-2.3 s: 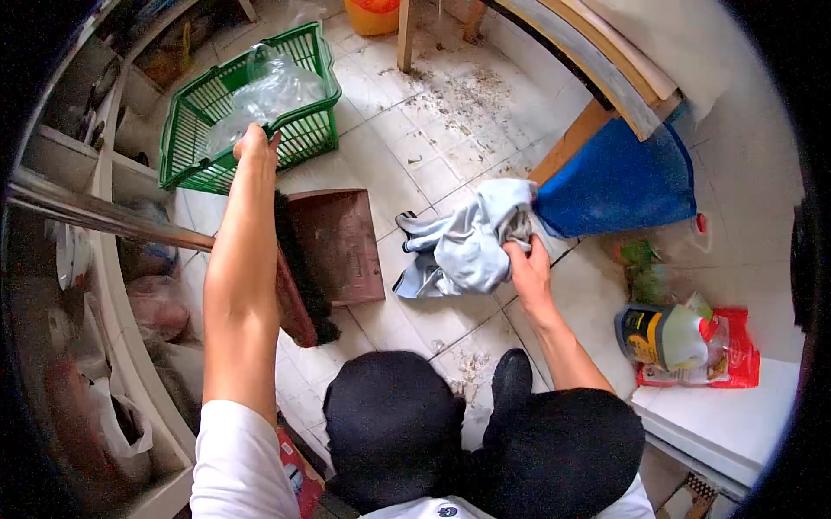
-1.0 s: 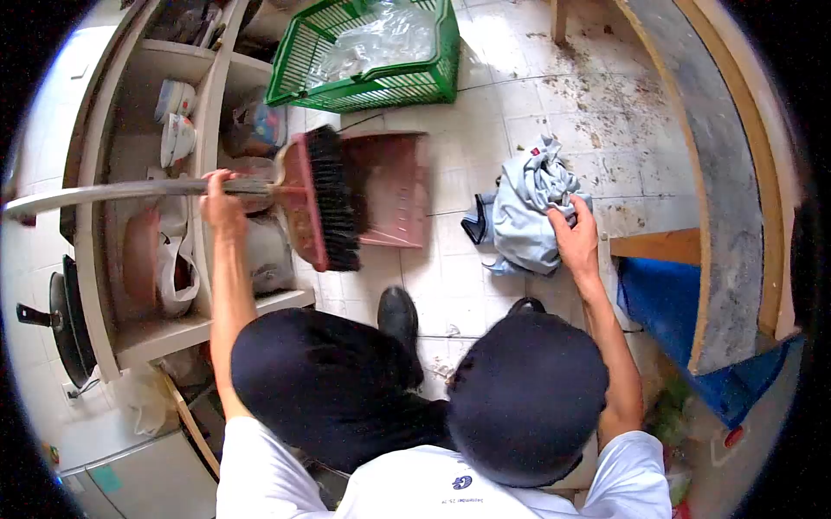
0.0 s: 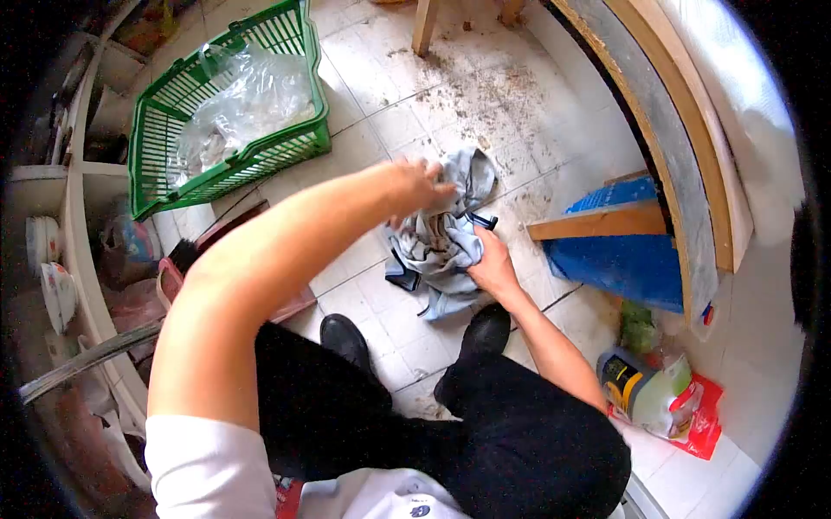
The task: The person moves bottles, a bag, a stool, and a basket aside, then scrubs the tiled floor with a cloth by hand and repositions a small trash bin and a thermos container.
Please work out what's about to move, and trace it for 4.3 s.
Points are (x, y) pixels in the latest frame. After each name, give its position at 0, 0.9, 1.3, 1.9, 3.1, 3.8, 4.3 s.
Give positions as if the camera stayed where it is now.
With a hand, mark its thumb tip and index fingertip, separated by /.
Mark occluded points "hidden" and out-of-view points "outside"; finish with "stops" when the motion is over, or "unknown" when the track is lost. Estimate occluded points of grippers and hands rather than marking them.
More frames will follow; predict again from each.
light grey-blue cloth: (441, 240) (498, 106) (541, 65) (490, 73) (499, 160) (485, 158) (473, 179)
left hand: (391, 229)/(450, 189) (458, 91)/(443, 66) (457, 134)/(459, 106) (430, 146)/(427, 110) (426, 142)/(426, 124) (408, 144)/(409, 132) (465, 150)/(460, 131)
right hand: (461, 254)/(468, 227) (508, 72)/(518, 67) (532, 47)/(572, 40) (482, 84)/(480, 65) (501, 178)/(511, 176) (515, 195)/(522, 193) (508, 173)/(513, 156)

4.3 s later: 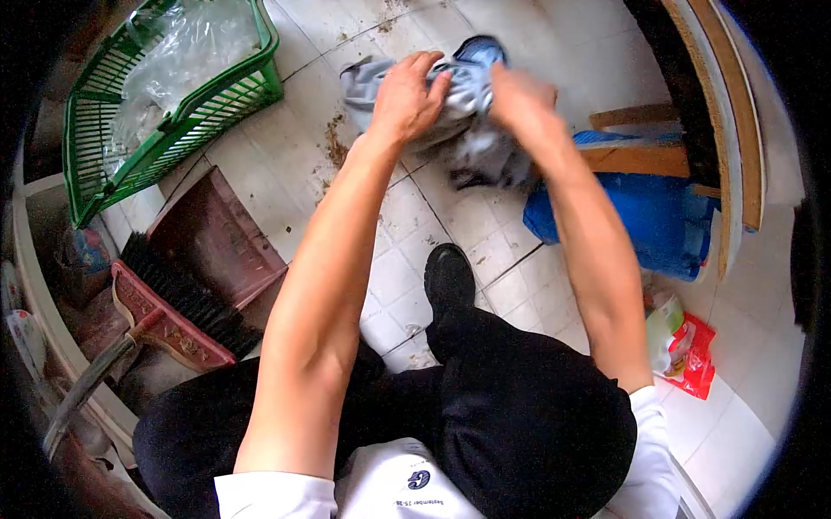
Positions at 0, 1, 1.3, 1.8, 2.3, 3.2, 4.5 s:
light grey-blue cloth: (457, 110) (420, 144) (449, 92) (529, 60) outside outside (423, 16)
left hand: (448, 77)/(440, 57) (389, 88)/(387, 67) (312, 89)/(310, 80) (313, 104)/(308, 98) (312, 106)/(308, 98) (312, 113)/(306, 102) (316, 107)/(310, 100)
right hand: (496, 103)/(500, 85) (453, 145)/(456, 128) (509, 67)/(514, 62) (564, 51)/(579, 53) outside outside outside

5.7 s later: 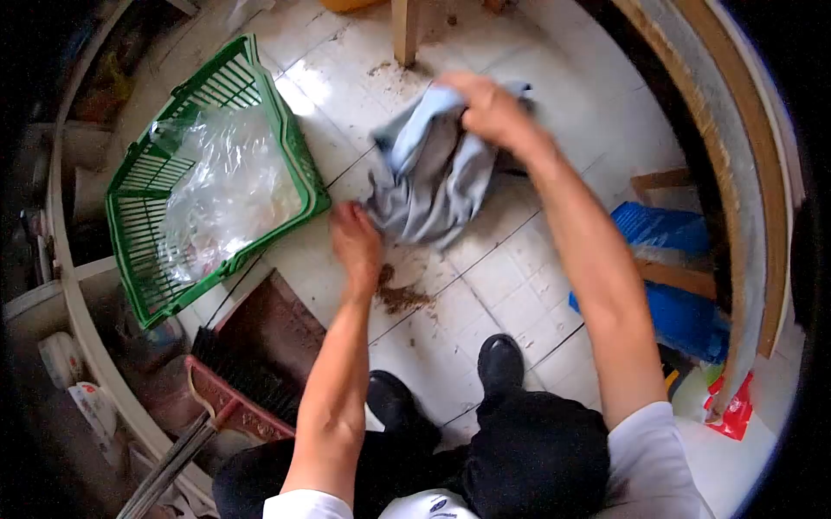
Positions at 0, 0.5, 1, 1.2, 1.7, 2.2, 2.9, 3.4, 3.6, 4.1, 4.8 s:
light grey-blue cloth: (434, 166) (452, 152) (448, 221) (455, 221) (379, 98) (409, 119) (437, 108) (427, 178) (431, 312) (534, 153) (500, 158)
left hand: (366, 209)/(359, 202) (463, 157)/(433, 122) (409, 159)/(422, 173) (429, 157)/(431, 156) (356, 75)/(327, 44) (405, 135)/(416, 108) (400, 93)/(405, 70) (386, 179)/(388, 173) (383, 279)/(381, 274) (505, 181)/(512, 127) (474, 276)/(483, 262)
right hand: (468, 111)/(441, 83) (485, 155)/(475, 132) (474, 194)/(496, 142) (465, 210)/(495, 154) (473, 223)/(477, 181) (495, 240)/(494, 224) (455, 84)/(455, 52) (463, 175)/(445, 152) (466, 299)/(448, 281) (540, 119)/(563, 94) (510, 155)/(533, 137)

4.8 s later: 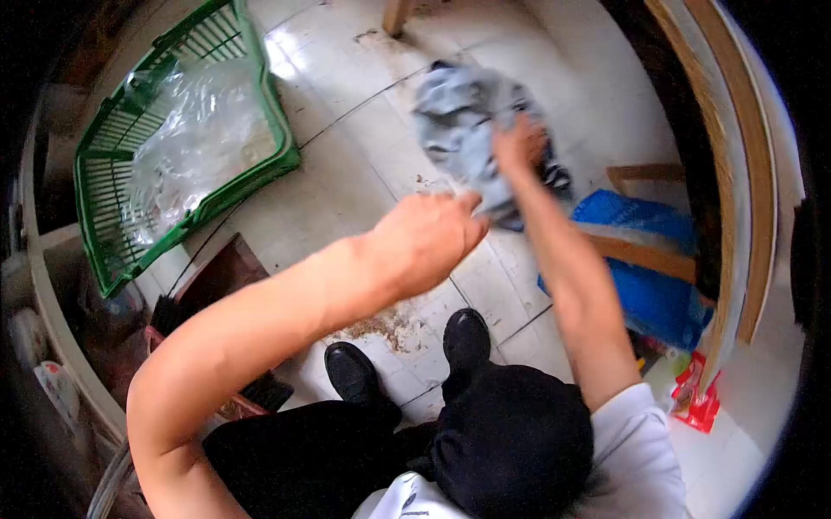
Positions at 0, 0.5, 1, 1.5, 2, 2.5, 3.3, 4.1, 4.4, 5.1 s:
light grey-blue cloth: (478, 132) (504, 98) (532, 64) (460, 89) (544, 96) (482, 145) (422, 251) (428, 283) (442, 294) (408, 330)
green basket with plastic bags: (184, 145) (184, 145) (184, 145) (184, 145) (184, 145) (184, 145) (184, 145) (199, 149) (299, 181) (434, 165)
left hand: (450, 239)/(460, 226) (455, 265)/(465, 252) (385, 266)/(393, 246) (439, 284)/(452, 259) (434, 289)/(445, 270) (479, 263)/(489, 243) (322, 253)/(318, 241) (188, 258)/(195, 252) (265, 304)/(273, 291) (386, 261)/(390, 255)
right hand: (489, 130)/(514, 115) (545, 88)/(570, 77) (531, 58)/(566, 71) (473, 100)/(466, 85) (560, 97)/(573, 78) (482, 181)/(500, 167) (448, 269)/(445, 235) (463, 287)/(459, 250) (451, 307)/(452, 271) (450, 316)/(451, 294)

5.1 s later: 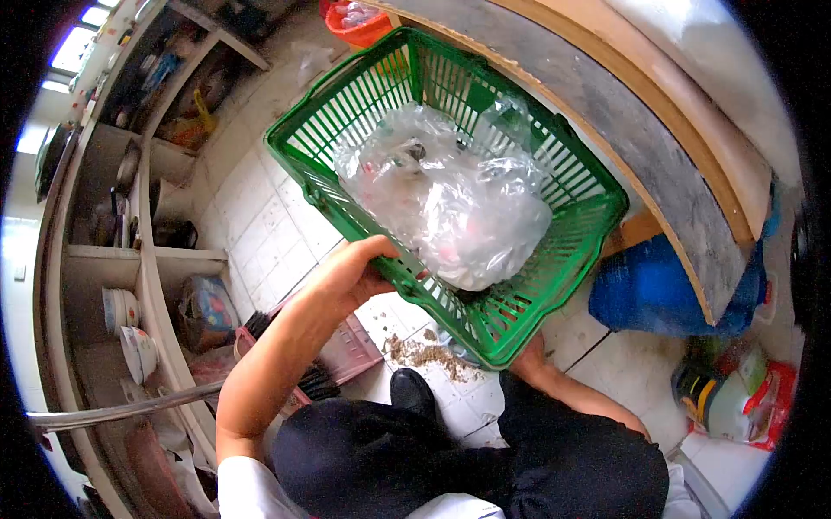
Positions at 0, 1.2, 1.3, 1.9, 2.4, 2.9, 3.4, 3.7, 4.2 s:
light grey-blue cloth: (451, 345) (445, 349) (445, 349) (462, 360) (476, 369) (478, 346) (480, 322) stops
green basket with plastic bags: (444, 195) (428, 201) (426, 194) (428, 221) (453, 221) (455, 222) (461, 225) (446, 223) (410, 237)
left hand: (394, 248)/(401, 248) (388, 250)/(398, 252) (390, 253)/(401, 253) (357, 268)/(371, 257) (362, 254)/(376, 247) (357, 253)/(374, 244) (357, 250)/(375, 245) (359, 245)/(377, 244) (395, 231)/(404, 238)
right hand: (488, 334)/(488, 311) (487, 352)/(489, 317) (488, 353)/(491, 318) (483, 368)/(478, 339) (485, 353)/(490, 318) (491, 346)/(508, 312) (547, 284)/(545, 277) (574, 266)/(564, 266) (495, 359)/(498, 317)

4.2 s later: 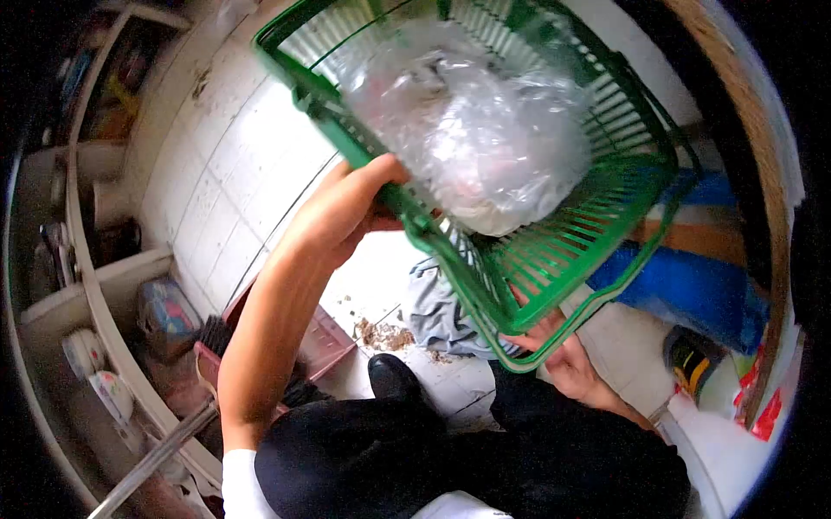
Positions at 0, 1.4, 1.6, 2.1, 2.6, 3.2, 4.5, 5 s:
light grey-blue cloth: (444, 311) (444, 311) (444, 311) (444, 311) (444, 311) (508, 283) (612, 266) (408, 203)
green basket with plastic bags: (478, 156) (535, 19) (537, 24) (563, 56) stops
left hand: (406, 158)/(415, 169) (535, 39)/(535, 58) (544, 43)/(537, 65) (571, 44)/(545, 65) (567, 203)/(560, 164) (435, 320)/(458, 233) (439, 288)/(442, 269) (369, 229)/(363, 188)
right hand: (565, 339)/(542, 276) (568, 207)/(570, 178) (536, 250)/(540, 211) (636, 296)/(644, 273) (651, 268)/(645, 261) (512, 310)/(508, 261) (615, 271)/(630, 237) (487, 185)/(462, 142)

